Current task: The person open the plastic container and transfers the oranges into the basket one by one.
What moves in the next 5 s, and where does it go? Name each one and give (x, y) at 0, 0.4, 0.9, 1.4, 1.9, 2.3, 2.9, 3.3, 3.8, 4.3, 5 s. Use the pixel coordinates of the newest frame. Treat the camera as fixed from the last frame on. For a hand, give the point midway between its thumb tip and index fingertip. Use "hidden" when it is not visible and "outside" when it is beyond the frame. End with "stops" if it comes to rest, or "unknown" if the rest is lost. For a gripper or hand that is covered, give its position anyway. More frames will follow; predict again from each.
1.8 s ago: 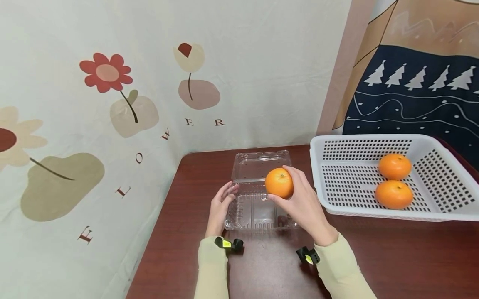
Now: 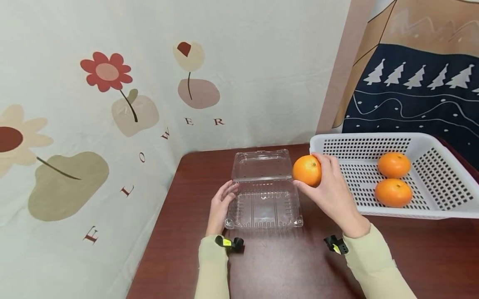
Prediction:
round orange fruit: (308, 171) (313, 170) (316, 171) (324, 171) (332, 165) (337, 160) (342, 154) (345, 151) (347, 155) (346, 160) (351, 167)
right hand: (298, 169) (303, 169) (305, 172) (313, 172) (323, 165) (327, 161) (331, 155) (334, 150) (335, 151) (334, 158) (338, 167)

